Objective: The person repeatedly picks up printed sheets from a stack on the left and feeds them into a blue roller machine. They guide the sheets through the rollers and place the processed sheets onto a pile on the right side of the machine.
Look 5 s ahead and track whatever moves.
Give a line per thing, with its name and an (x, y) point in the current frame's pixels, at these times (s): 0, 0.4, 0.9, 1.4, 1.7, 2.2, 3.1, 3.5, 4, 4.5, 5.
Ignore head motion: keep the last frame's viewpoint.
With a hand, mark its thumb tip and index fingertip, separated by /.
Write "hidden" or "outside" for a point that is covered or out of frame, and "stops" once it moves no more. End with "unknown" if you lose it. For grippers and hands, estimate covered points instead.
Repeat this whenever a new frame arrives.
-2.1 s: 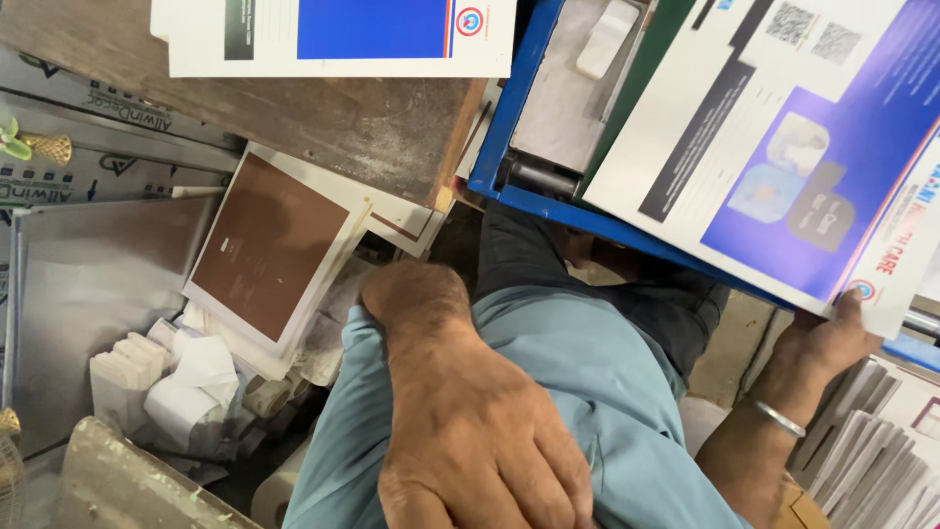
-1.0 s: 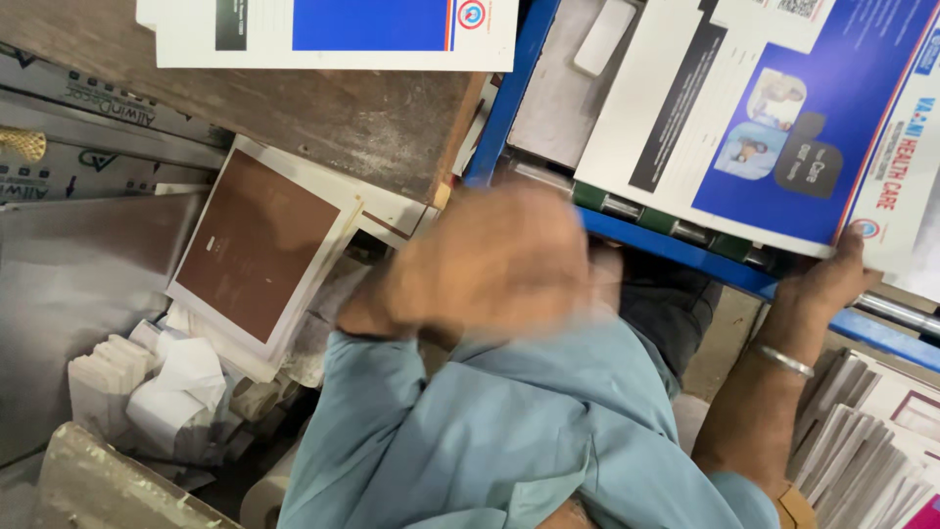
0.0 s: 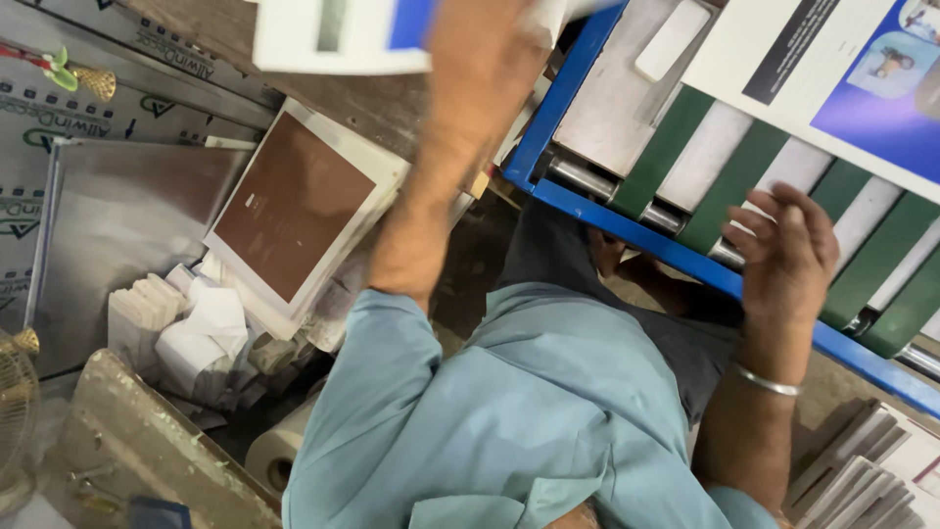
blue and white printed sheet: (385, 29) (692, 88) (851, 148) (852, 153) (862, 155) (911, 146) outside outside outside hidden hidden
blue and white printed sheet: hidden outside outside outside outside outside outside (402, 8) (611, 108) (839, 166) (842, 181)
left hand: (552, 64)/(563, 23) (648, 183)/(663, 115) (513, 38)/outside (505, 18)/outside (509, 24)/outside (516, 32)/outside (493, 24)/outside (495, 87)/(491, 32) (627, 340)/(645, 312) (533, 262)/(562, 279) (575, 257)/(595, 267)
right hand: (793, 211)/(776, 194) (819, 169)/(840, 134) (939, 308)/outside (899, 298)/(931, 282) (877, 301)/(912, 286) (889, 290)/(924, 271) (797, 271)/(784, 257) (739, 246)/(724, 228) (728, 197)/(744, 173) (914, 294)/outside (912, 319)/(938, 301)

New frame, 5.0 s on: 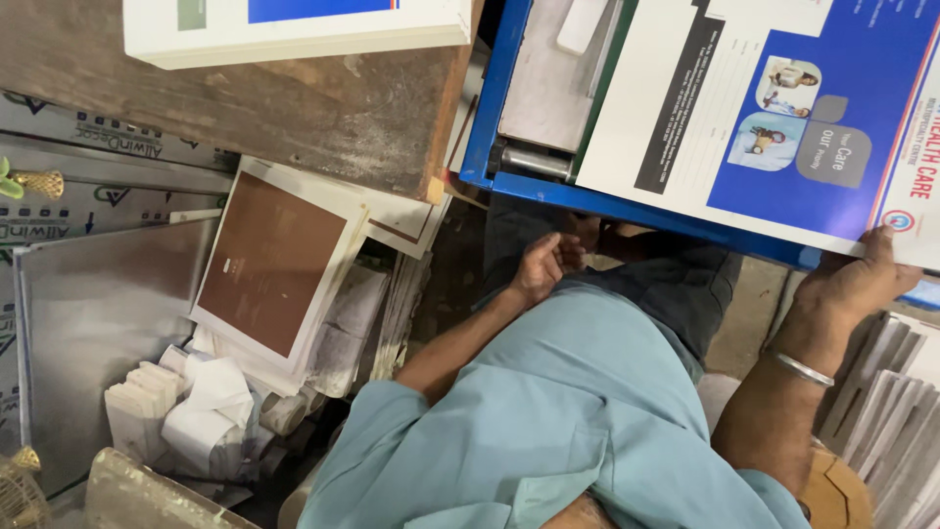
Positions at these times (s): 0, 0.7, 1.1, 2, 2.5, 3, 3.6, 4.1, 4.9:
blue and white printed sheet: (778, 96) (794, 81) (792, 43) outside outside hidden hidden hidden hidden
blue and white printed sheet: (298, 21) (298, 21) (298, 21) (415, 31) (515, 41) (757, 44) (778, 71) (816, 50) outside
blue and white printed sheet: hidden hidden hidden hidden (290, 3) (290, 3) (290, 3) outside outside
left hand: (554, 232)/(576, 237) (619, 228)/(623, 217) (546, 249)/(545, 242) unknown
right hand: (892, 222)/(914, 198) (890, 198)/(925, 184) (885, 125)/(903, 94) (800, 184)/(785, 172) (667, 119)/(675, 81) (921, 139)/(916, 102) (862, 213)/(890, 187) (860, 172)/(887, 150) (816, 178)/(803, 169)

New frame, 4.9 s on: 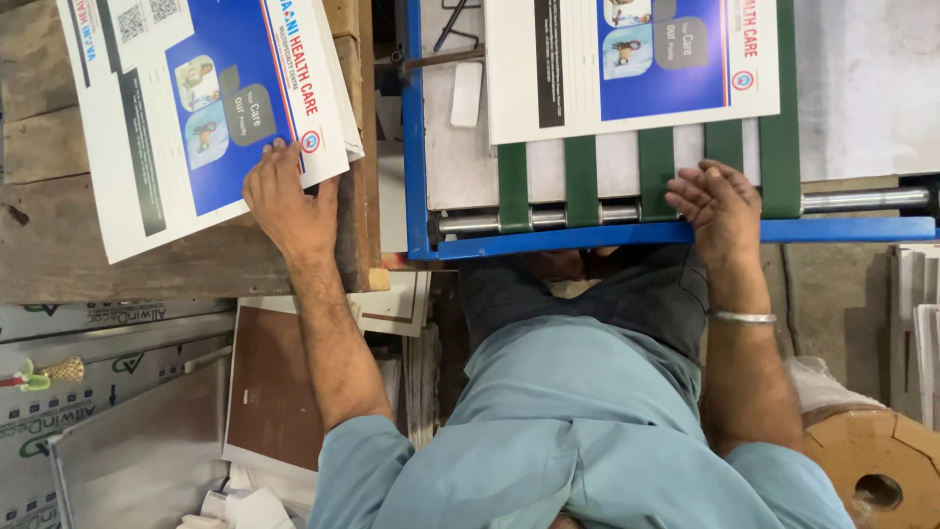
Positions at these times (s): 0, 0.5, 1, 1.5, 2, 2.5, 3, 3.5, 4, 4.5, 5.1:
blue and white printed sheet: (206, 96) (207, 102) (209, 131) (445, 114) (628, 55) (626, 93) (619, 58) (622, 26) (622, 26) (622, 26) hidden
blue and white printed sheet: hidden hidden hidden (223, 167) (223, 167) (223, 167) (223, 167) (227, 161) (202, 169) (455, 113) (626, 65)
left hand: (334, 166)/(296, 145) (329, 168)/(297, 155) (288, 144)/(277, 129) (532, 202)/(511, 140) (345, 145)/(324, 118) (362, 152)/(325, 126) (375, 158)/(316, 128) (355, 158)/(321, 131) (292, 137)/(277, 106) (501, 201)/(475, 141) (346, 156)/(321, 122)
right hand: (714, 166)/(702, 160) (691, 177)/(679, 171) (681, 156)/(668, 147) (618, 119)/(614, 86) (796, 96)/(807, 66) (777, 163)/(786, 138) (767, 100)/(772, 79) (732, 139)/(717, 136) (647, 134)/(631, 125) (626, 121)/(627, 90) (799, 126)/(811, 98)

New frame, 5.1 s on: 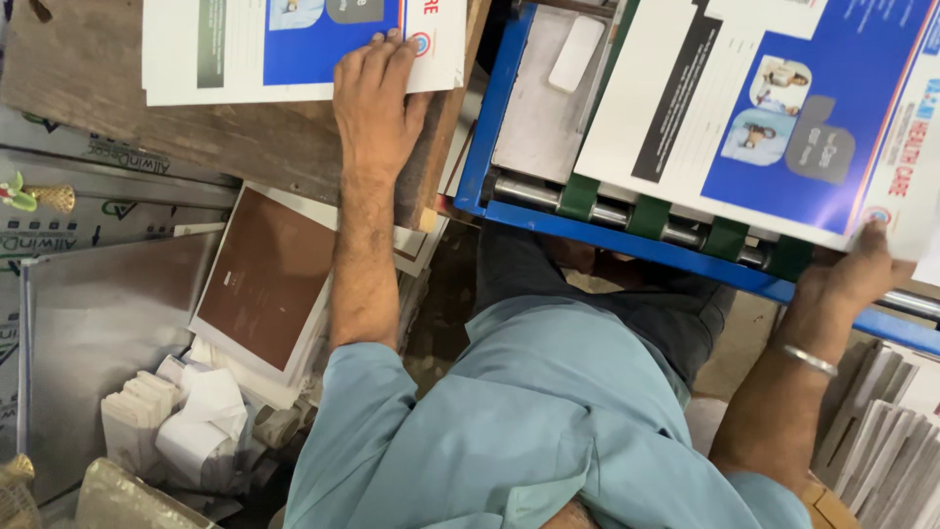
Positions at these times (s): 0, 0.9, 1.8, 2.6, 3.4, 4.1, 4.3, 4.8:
blue and white printed sheet: (771, 96) (741, 106) (763, 62) (763, 62) hidden hidden hidden hidden
blue and white printed sheet: (297, 44) (297, 44) (299, 63) (387, 101) (760, 127) (767, 110) (771, 96) (745, 75)
left hand: (422, 86)/(412, 40) (447, 83)/(400, 37) (436, 76)/(401, 50) (506, 112)/(509, 65) (445, 76)/(424, 30) (449, 74)/(429, 33) (447, 73)/(426, 34) (443, 75)/(426, 40)
right hand: (880, 214)/(902, 191) (850, 223)/(870, 199) (788, 221)/(770, 213) (683, 186)/(670, 161) (883, 219)/(909, 200) (841, 222)/(867, 197) (838, 205)/(842, 187) (819, 178)/(804, 174)

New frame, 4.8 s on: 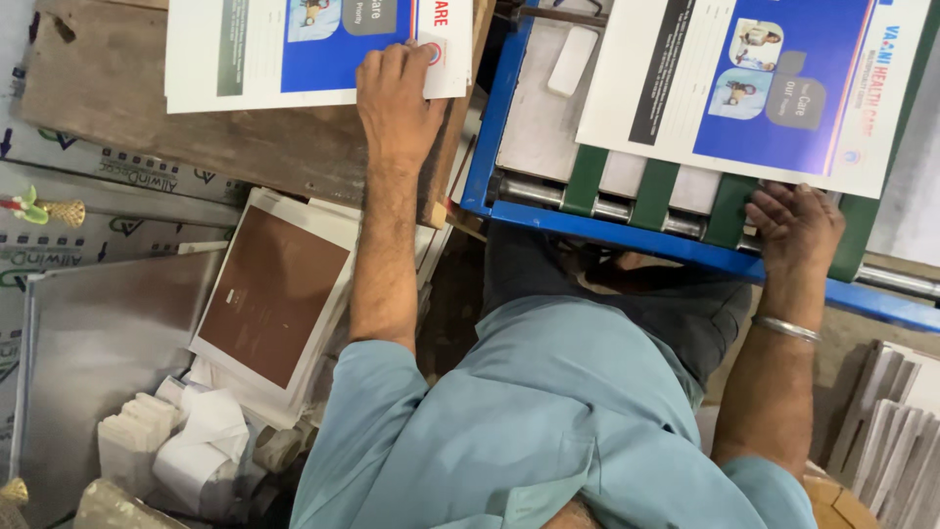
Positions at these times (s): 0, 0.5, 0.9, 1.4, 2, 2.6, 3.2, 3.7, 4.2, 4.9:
blue and white printed sheet: (313, 47) (313, 47) (313, 47) (300, 63) (589, 96) (741, 133) (736, 80) outside stops
blue and white printed sheet: hidden hidden hidden hidden (301, 59) (301, 59) (301, 59) (301, 59) (301, 59) (311, 20)
left hand: (447, 83)/(431, 50) (441, 87)/(426, 52) (439, 87)/(424, 58) (414, 89)/(409, 50) (573, 180)/(569, 118) (454, 90)/(411, 36) (457, 95)/(418, 44) (449, 90)/(420, 43) (434, 88)/(415, 46) (432, 83)/(414, 40)
right hand: (809, 176)/(795, 173) (779, 224)/(764, 217) (755, 237)/(739, 229) (702, 200)/(686, 190) (737, 157)/(752, 122) (846, 256)/(871, 230) (857, 172)/(851, 153) (835, 182)/(825, 178) (791, 207)/(784, 198) (772, 220)/(763, 209)

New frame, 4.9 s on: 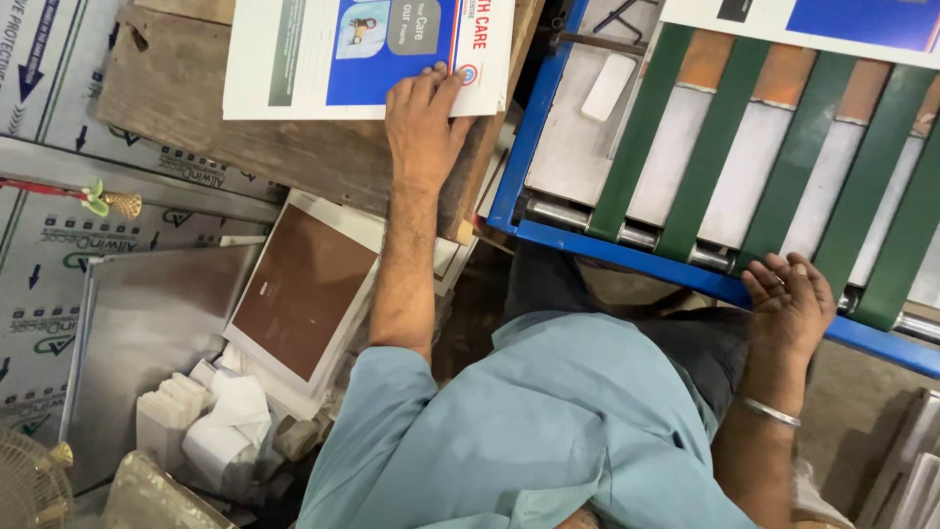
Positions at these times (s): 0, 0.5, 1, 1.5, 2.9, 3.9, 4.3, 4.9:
blue and white printed sheet: (367, 51) (357, 47) (559, 52) (796, 100) (816, 26) hidden hidden hidden
blue and white printed sheet: hidden hidden (303, 50) (303, 50) (366, 17) (797, 87) (801, 101) (785, 109)
left hand: (471, 111)/(458, 72) (460, 122)/(450, 78) (619, 156)/(628, 97) (477, 90)/(466, 41) (459, 94)/(445, 54) (503, 90)/(473, 35) (481, 97)/(465, 61) (470, 97)/(460, 62)
right hand: (804, 262)/(794, 250) (714, 215)/(700, 205) (664, 129)/(664, 102) (867, 197)/(916, 175) (765, 225)/(752, 218) (915, 170)/(929, 147) (910, 196)/(934, 167) (880, 213)/(911, 197)

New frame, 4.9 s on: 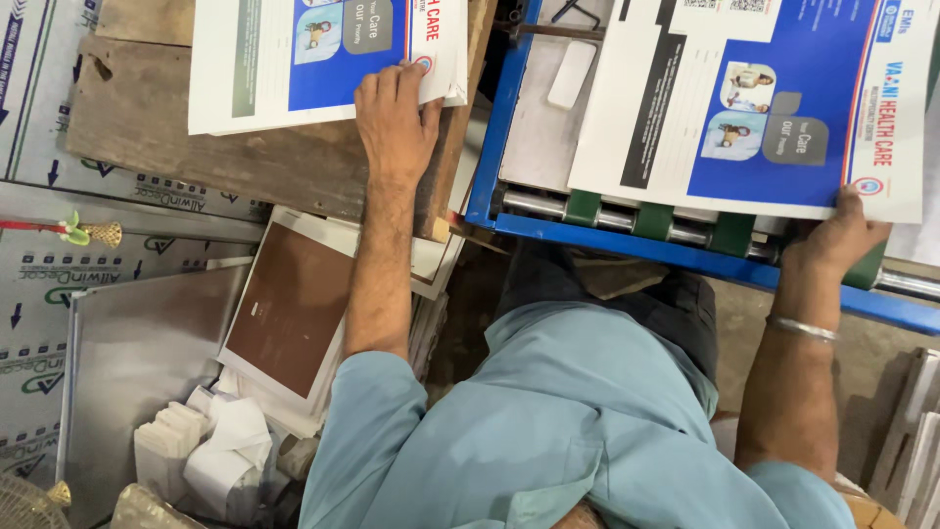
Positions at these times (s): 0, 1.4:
blue and white printed sheet: (749, 81) (787, 18)
blue and white printed sheet: (326, 53) (499, 73)
left hand: (437, 97)/(422, 63) (620, 175)/(611, 118)
right hand: (852, 176)/(882, 158) (648, 138)/(628, 118)

